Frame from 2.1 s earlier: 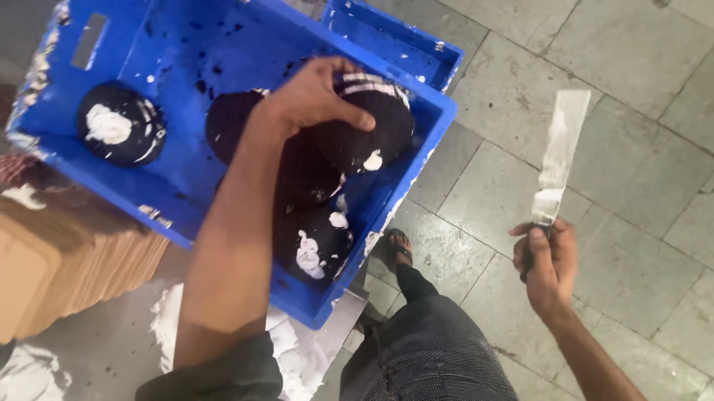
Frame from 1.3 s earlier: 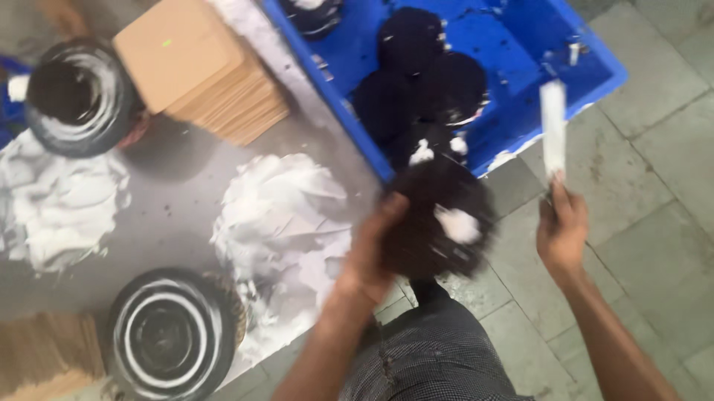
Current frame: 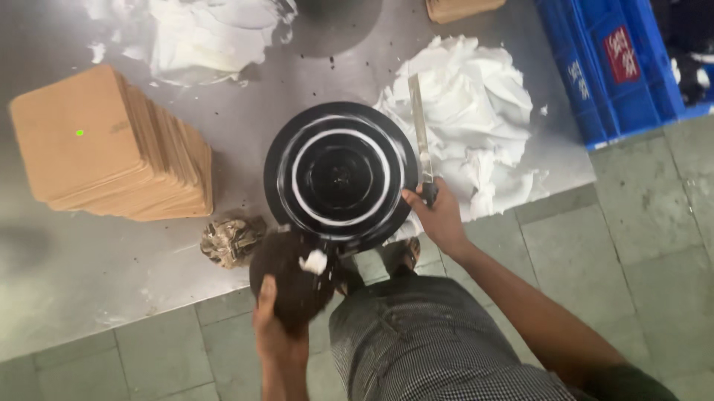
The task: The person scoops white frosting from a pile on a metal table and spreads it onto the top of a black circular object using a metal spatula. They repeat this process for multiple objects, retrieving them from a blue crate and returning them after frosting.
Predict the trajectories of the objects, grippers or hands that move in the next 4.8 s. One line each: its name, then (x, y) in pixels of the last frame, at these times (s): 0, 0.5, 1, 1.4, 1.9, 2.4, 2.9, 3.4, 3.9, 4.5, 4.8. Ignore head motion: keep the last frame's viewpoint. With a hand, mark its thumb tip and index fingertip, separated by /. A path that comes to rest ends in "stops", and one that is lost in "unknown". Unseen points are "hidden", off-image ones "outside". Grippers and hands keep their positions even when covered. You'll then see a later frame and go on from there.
metal spatula with black handle: (423, 143) (426, 170) (418, 180) (414, 181) (411, 182) (393, 191) (371, 215) (394, 205) (442, 180) (338, 211) (326, 221)
round chocolate cake: (293, 273) (348, 174) (338, 176) (338, 174) (336, 173) (335, 173) (334, 172) (333, 172) (320, 165) stops
black cake turntable: (340, 177) (344, 180) (339, 180) (337, 179) (336, 177) (335, 177) (334, 177) (333, 176) (320, 167) stops
left hand: (269, 281)/(275, 259) (330, 168)/(317, 168) (321, 176)/(301, 171) (313, 159)/(292, 145) (289, 152)/(278, 124) (302, 153)/(282, 125) (292, 162)/(290, 134) (281, 170)/(273, 141) (189, 187)/(237, 147) (234, 197)/(336, 166) (225, 174)/(330, 143)
right hand: (406, 193)/(422, 195) (398, 217)/(412, 219) (402, 224)/(414, 225) (422, 213)/(423, 185) (417, 224)/(418, 196) (410, 232)/(409, 204) (379, 249)/(379, 222) (401, 239)/(402, 212) (452, 237)/(446, 205) (376, 265)/(372, 227) (362, 286)/(363, 244)

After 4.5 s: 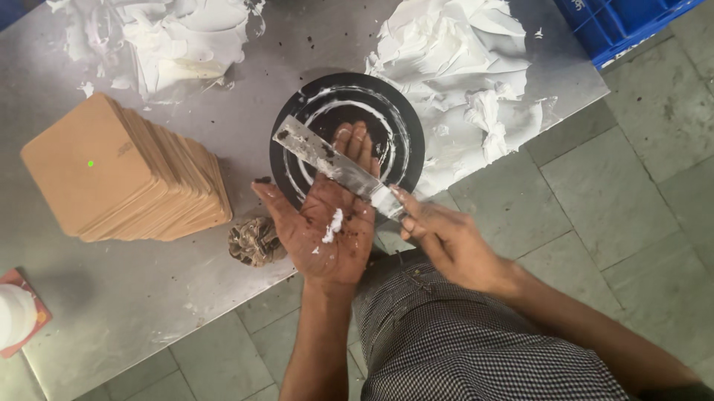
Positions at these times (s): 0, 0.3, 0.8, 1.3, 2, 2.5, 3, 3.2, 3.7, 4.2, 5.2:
metal spatula with black handle: (359, 182) (349, 194) (529, 148) outside (586, 203) (525, 241) (477, 233) (486, 237) (474, 261) (399, 271) (393, 198)
crumpled brown rag: (257, 241) (257, 241) (257, 241) (257, 241) (257, 241) (248, 223) (213, 290) (115, 303) (225, 235) (270, 267) (244, 245)
left hand: (253, 189)/(346, 134) (239, 168)/(335, 111) (481, 86)/(527, 37) (537, 214)/(523, 179) (311, 256)/(300, 255) (271, 214)/(247, 199) (209, 285)/(218, 277) (118, 282)/(100, 292) (252, 234)/(233, 218) (262, 263)/(271, 252) (254, 237)/(225, 217)
right hand: (411, 227)/(398, 189) (402, 250)/(393, 208) (549, 226)/(533, 187) outside/(710, 135) unknown

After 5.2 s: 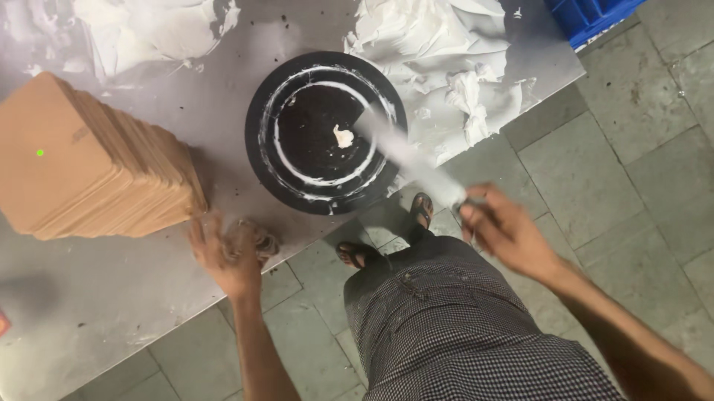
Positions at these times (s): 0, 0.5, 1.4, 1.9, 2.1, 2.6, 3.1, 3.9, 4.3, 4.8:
metal spatula with black handle: (430, 178) (392, 155) (459, 130) (529, 86) (498, 99) (424, 190) (453, 99) (440, 17) (411, 51) (448, 45)
round chocolate cake: (324, 129) (325, 131) (315, 132) (315, 132) (315, 132) (315, 132) (315, 132) (315, 132) (315, 132) (308, 137)
black cake turntable: (326, 133) (325, 133) (317, 135) (317, 135) (317, 135) (317, 135) (317, 135) (307, 142) stops
crumpled brown rag: (248, 242) (248, 242) (248, 242) (256, 232) (251, 234) (242, 235) (252, 207) (243, 217) stops
left hand: (258, 232)/(222, 210) (255, 101)/(281, 86) (218, 134)/(236, 123) (263, 252)/(243, 228) (252, 250)/(246, 228) (242, 253)/(232, 239) (249, 212)/(239, 200) (299, 221)/(291, 216) (318, 224)/(312, 224) (286, 210)/(281, 208)
right hand: (462, 214)/(454, 203) (416, 191)/(408, 162) (480, 174)/(476, 154) (537, 112)/(540, 86) (512, 121)/(503, 91) (449, 212)/(445, 189) (478, 159)/(474, 125) (474, 49)/(458, 23) (416, 61)/(409, 45) (466, 66)/(463, 43)

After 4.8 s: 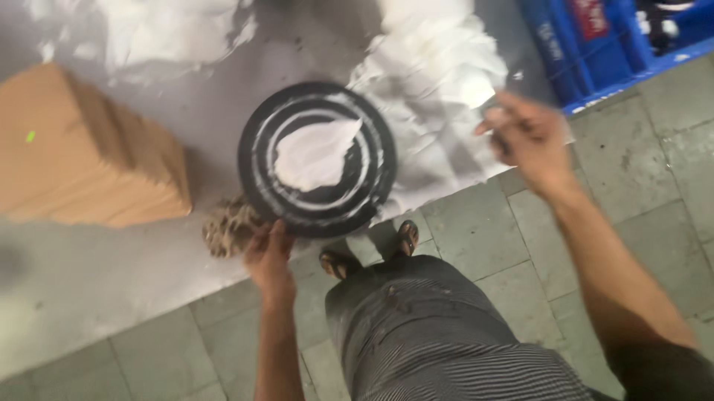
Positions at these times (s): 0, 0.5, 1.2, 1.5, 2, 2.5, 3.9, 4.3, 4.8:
metal spatula with black handle: (474, 89) (347, 156) (351, 186) (360, 171) (353, 188) (351, 203) (360, 184) (378, 171) (371, 155)
left hand: (279, 225)/(275, 221) (291, 228)/(285, 218) (275, 234)/(276, 230) (275, 227)/(286, 223) (260, 228)/(275, 222) (261, 233)/(277, 225) (236, 130)/(246, 131) (368, 242)/(369, 231) (303, 233)/(302, 224)
right hand: (490, 113)/(489, 89) (416, 187)/(388, 170) (416, 217)/(386, 202) (416, 212)/(389, 193) (407, 223)/(380, 207) (404, 226)/(377, 214) (415, 209)/(393, 197) (434, 206)/(408, 187) (429, 196)/(409, 186)

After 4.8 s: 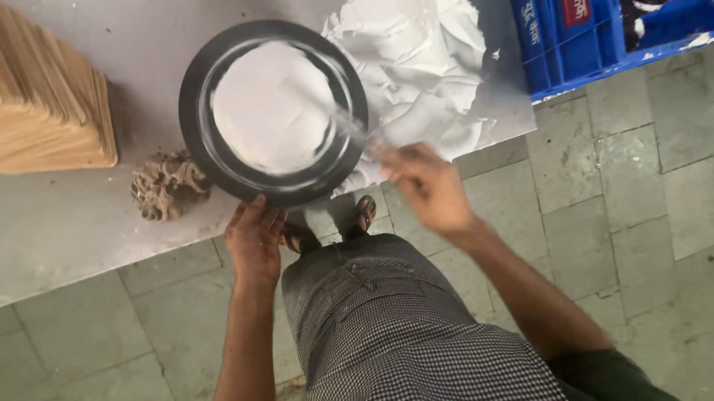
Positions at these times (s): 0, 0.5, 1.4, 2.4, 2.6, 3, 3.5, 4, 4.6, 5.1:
metal spatula with black handle: (344, 120) (424, 73) outside (216, 151) (235, 142) (244, 139) (197, 123) (207, 141) (184, 134) (213, 144)
round chocolate cake: (272, 107) (259, 117) (284, 102) (274, 95) (277, 98) (269, 102) (273, 103) (270, 109) stops
left hand: (260, 200)/(258, 190) (305, 200)/(290, 190) (256, 192)/(261, 185) (252, 176)/(254, 168) (268, 177)/(266, 170) (251, 172)/(245, 167) (263, 175)/(258, 170) (255, 180)/(246, 175) (253, 178)/(249, 174) (243, 174)/(236, 173)
right hand: (401, 172)/(382, 159) (434, 101)/(433, 84) (423, 22)/outside (247, 139)/(231, 126) (260, 138)/(250, 126) (252, 121)/(262, 121) (221, 108)/(220, 102) (207, 120)/(208, 116) (194, 118)/(191, 109) (223, 112)/(222, 105)

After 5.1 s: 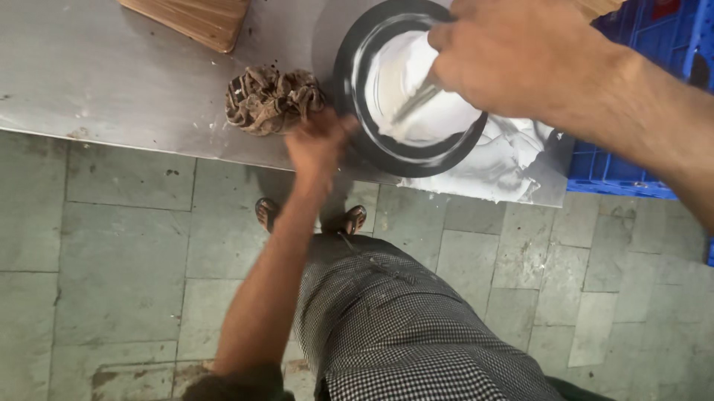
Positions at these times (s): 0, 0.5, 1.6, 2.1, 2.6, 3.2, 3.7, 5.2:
metal spatula with black handle: (430, 87) hidden (600, 57) (447, 66) (417, 90) (417, 81) (418, 100) (409, 113)
round chocolate cake: (424, 85) (416, 90) (406, 93) (414, 81) (408, 82) (410, 81) (405, 81) (402, 92)
black cake turntable: (411, 89) (403, 94) (395, 93) (401, 87) (398, 85) (400, 85) (399, 86) (397, 95)
left hand: (362, 131)/(344, 126) (383, 203)/(376, 188) (345, 156)/(340, 156) (346, 126)/(336, 116) (356, 123)/(346, 115) (364, 136)/(346, 127) (357, 128)/(337, 128) (306, 62)/(306, 68)

